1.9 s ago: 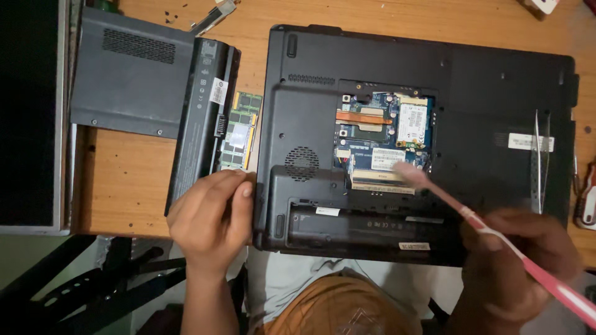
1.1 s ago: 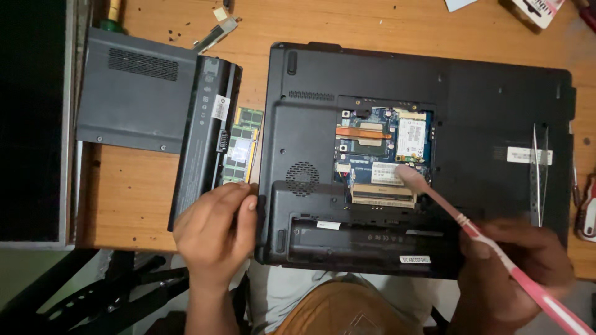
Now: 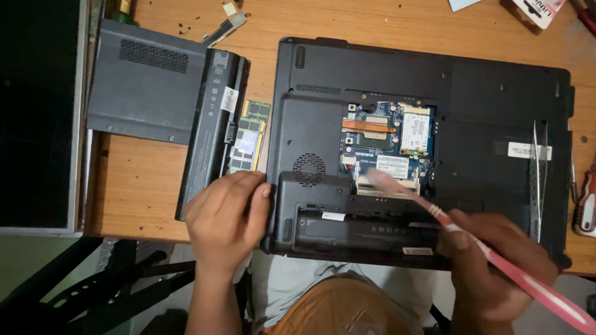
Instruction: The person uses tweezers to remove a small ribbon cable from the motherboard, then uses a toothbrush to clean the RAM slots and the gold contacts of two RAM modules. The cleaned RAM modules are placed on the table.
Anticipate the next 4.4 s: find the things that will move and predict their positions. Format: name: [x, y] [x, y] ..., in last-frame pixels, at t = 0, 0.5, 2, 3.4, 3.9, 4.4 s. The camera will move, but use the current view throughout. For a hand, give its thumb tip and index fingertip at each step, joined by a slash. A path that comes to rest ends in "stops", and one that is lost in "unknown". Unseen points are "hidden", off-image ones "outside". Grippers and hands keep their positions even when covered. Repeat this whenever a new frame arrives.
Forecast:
pink and white toothbrush: [477, 244] [511, 248] [422, 241] [436, 200] [434, 188] [441, 196]
right hand: [447, 224]/[453, 211] [506, 244]/[507, 247] [426, 235]/[424, 212] [434, 216]/[448, 207] [449, 209]/[436, 183] [492, 212]/[457, 193]

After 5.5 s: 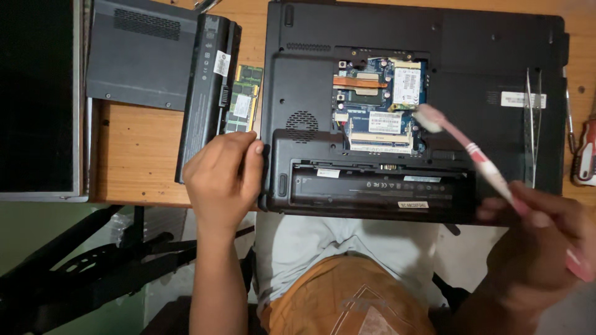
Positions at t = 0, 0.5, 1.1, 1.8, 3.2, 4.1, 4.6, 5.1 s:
pink and white toothbrush: [498, 184] [478, 186] [514, 180] [481, 174] [450, 127] [493, 123] [491, 207] [488, 210]
left hand: [256, 140]/[253, 140] [270, 142]/[262, 134] [413, 161]/[421, 93] [396, 177]/[398, 134] [398, 178]/[401, 136] [398, 177]/[400, 135] [393, 171]/[385, 122] [380, 154]/[363, 132]
right hand: [541, 224]/[525, 206] [515, 214]/[497, 195] [572, 223]/[537, 211] [526, 198]/[505, 185] [474, 146]/[464, 131] [525, 151]/[509, 139] [518, 209]/[514, 219] [506, 230]/[507, 229]

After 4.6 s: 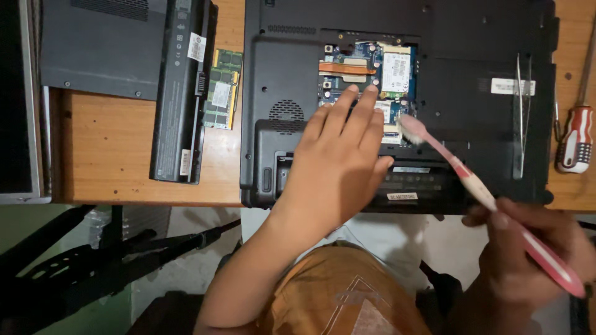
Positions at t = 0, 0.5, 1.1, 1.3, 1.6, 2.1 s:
pink and white toothbrush: [484, 197] [480, 200] [455, 168] [434, 151] [433, 147] [390, 142]
left hand: [386, 161]/[377, 109] [372, 145]/[355, 120] [336, 170]/[323, 162] [336, 173]/[323, 165] [336, 176]/[324, 167] [337, 177]/[326, 169]
right hand: [512, 199]/[507, 210] [498, 221]/[499, 220] [453, 187]/[461, 184] [453, 162]/[454, 159] [445, 151]/[449, 151] [407, 161]/[412, 156]

